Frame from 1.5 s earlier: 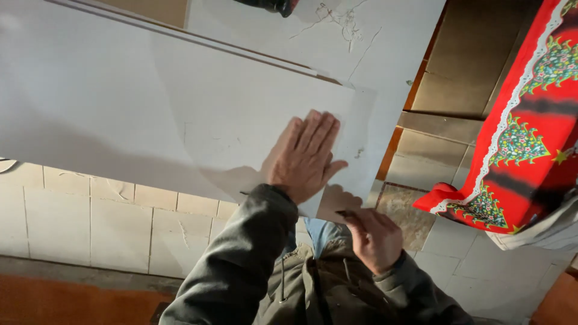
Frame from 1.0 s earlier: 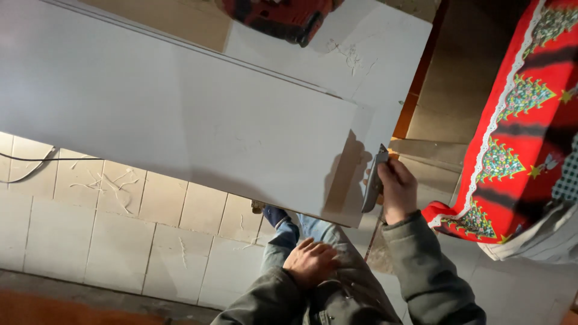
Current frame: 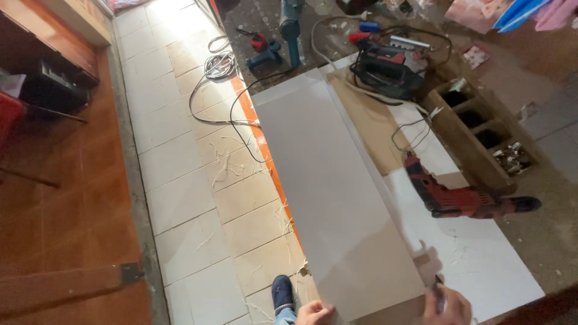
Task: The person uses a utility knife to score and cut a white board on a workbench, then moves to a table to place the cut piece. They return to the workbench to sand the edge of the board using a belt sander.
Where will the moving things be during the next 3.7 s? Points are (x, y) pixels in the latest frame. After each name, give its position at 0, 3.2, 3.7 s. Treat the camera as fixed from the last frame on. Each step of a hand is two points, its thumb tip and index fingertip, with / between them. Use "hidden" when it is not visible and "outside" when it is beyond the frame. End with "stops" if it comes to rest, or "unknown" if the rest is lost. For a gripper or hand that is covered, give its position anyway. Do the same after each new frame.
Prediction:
large white board: (334, 194) (104, 72) (132, 6)
left hand: (333, 306)/(332, 308) (100, 122)/(111, 111) (139, 84)/(144, 90)
right hand: (429, 293)/(441, 292) (197, 116)/(206, 133) (196, 29)/(202, 49)

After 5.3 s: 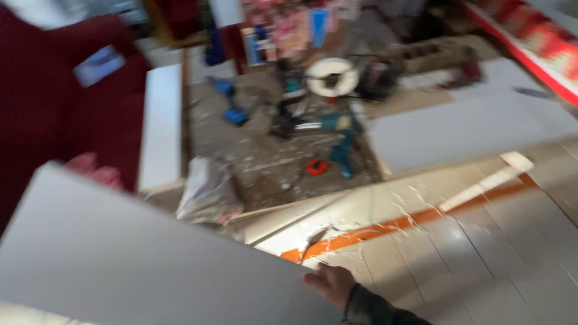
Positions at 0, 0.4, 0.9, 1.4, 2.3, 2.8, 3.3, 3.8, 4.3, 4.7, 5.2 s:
large white board: (135, 262) (247, 223) (377, 181) (442, 165) (542, 110) (565, 100) (564, 85) (550, 70) (540, 47) (574, 31) (554, 28)
right hand: (309, 277)/(324, 280) (417, 285)/(430, 288) outside (570, 265)/(560, 269) outside outside outside outside outside outside outside

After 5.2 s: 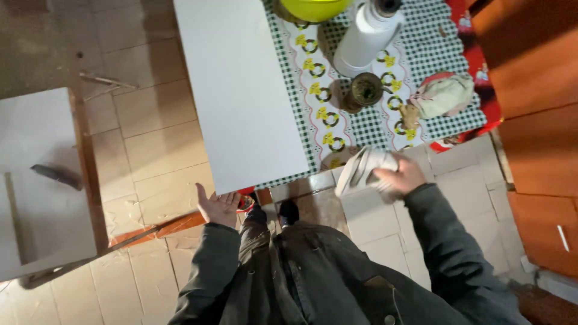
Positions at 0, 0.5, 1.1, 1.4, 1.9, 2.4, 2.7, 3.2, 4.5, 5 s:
narrow white board with raw edge: (9, 221) (9, 221) (9, 221) (9, 221) (9, 221) (9, 221) (9, 221) (40, 199) (37, 221) outside
striped dish towel: (366, 172) (440, 88) hidden hidden hidden hidden hidden hidden hidden hidden
left hand: (195, 185)/(226, 181) (222, 200)/(244, 197) (197, 238)/(212, 235) (154, 275)/(172, 268) outside/(82, 324) outside outside outside outside outside
right hand: (376, 170)/(377, 159) (470, 94)/(505, 76) (212, 222)/(212, 216) (118, 280)/(121, 268) outside outside outside outside unknown

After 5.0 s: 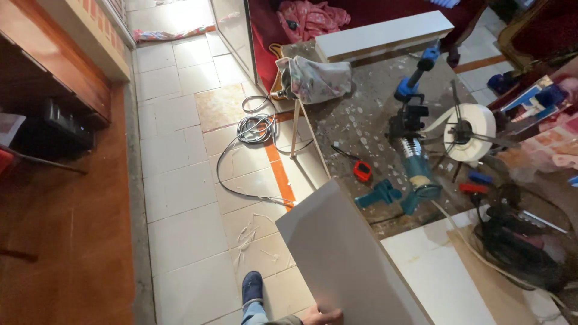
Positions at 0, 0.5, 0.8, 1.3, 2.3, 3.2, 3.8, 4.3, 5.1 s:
narrow white board with raw edge: (348, 262) (338, 207) (327, 170) (320, 100) (302, 104) (307, 115) (292, 118) (300, 126) (301, 138)
metal vise handle: hidden (264, 105) (264, 105) (264, 105) (264, 105) (264, 105) (264, 105) (269, 151) (266, 100)
left hand: (337, 310)/(338, 297) (313, 223)/(316, 224) (295, 177)/(301, 178) (284, 114)/(282, 104) (280, 119)/(285, 114) (279, 123)/(286, 118) (277, 125)/(286, 119) (268, 151)/(267, 164) (272, 102)/(277, 109)

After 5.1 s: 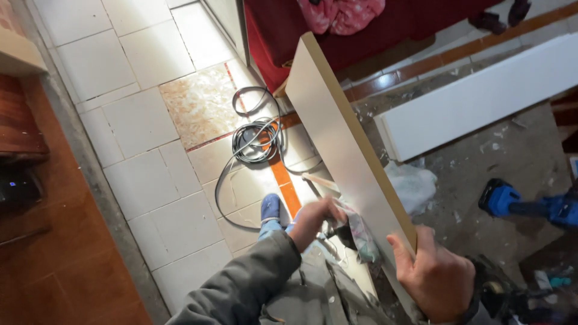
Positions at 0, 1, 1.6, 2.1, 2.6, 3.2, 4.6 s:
narrow white board with raw edge: (352, 162) (345, 156) (335, 171) (319, 188) (328, 212) (486, 225) (486, 225)
teal edge banding machine with white tape reel: (506, 298) (506, 298) (506, 298) (506, 298) (506, 298) (506, 298) outside
left hand: (328, 204)/(338, 221) (329, 240)/(327, 237) (314, 229)/(320, 228) (313, 239)/(319, 238) (371, 226)/(369, 211) (267, 232)/(253, 230) (413, 322)/(410, 313)
right hand: (390, 239)/(411, 235) (389, 239)/(408, 228) (409, 297)/(434, 278) outside outside outside outside

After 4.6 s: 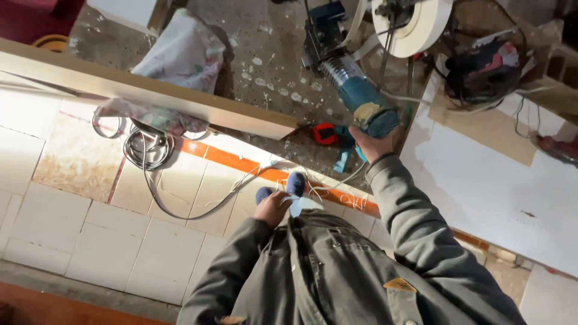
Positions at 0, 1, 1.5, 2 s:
teal edge banding machine with white tape reel: (361, 72) (356, 93) (351, 94) (358, 122)
red tape measure: (325, 134) (325, 106) (355, 93) outside
left hand: (292, 202)/(290, 196) (323, 143)/(316, 123) (335, 139)/(327, 127) (306, 112)/(296, 98)
right hand: (352, 127)/(358, 126) (344, 151)/(350, 143) (339, 153)/(344, 142) (349, 178)/(352, 171)

